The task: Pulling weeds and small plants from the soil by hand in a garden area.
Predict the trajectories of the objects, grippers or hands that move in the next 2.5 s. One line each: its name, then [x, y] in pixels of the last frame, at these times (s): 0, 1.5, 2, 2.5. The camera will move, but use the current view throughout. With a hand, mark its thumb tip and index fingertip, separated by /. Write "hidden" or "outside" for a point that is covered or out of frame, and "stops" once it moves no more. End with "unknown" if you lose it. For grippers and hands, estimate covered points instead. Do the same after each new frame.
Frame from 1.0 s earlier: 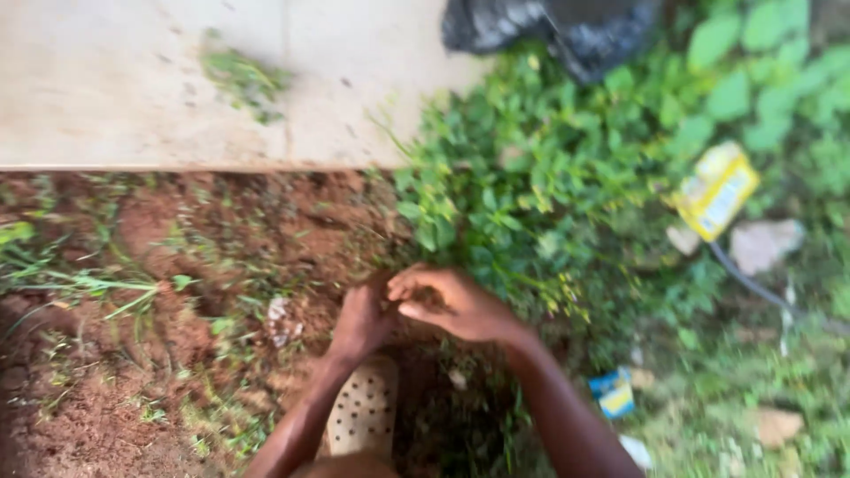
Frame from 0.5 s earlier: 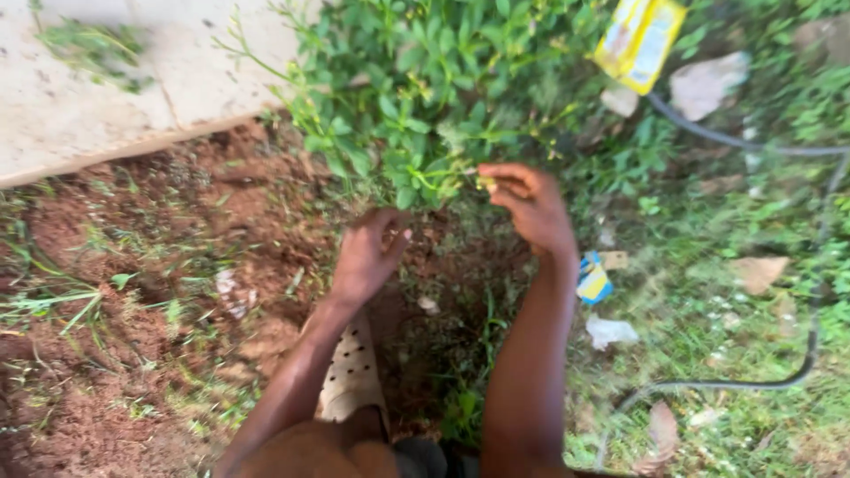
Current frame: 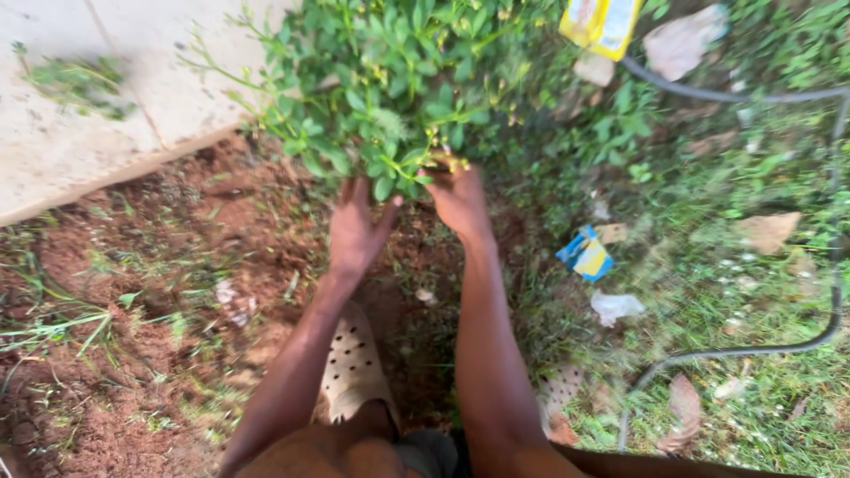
leafy green weed with small yellow buds: [379, 93] [375, 79] [370, 69] [358, 59]
left hand: [399, 199]/[372, 168] [390, 157]/[378, 141] [383, 135]/[373, 126] [364, 125]/[344, 114]
right hand: [427, 181]/[427, 154] [412, 117]/[425, 91] [400, 128]/[406, 84] [367, 124]/[371, 85]

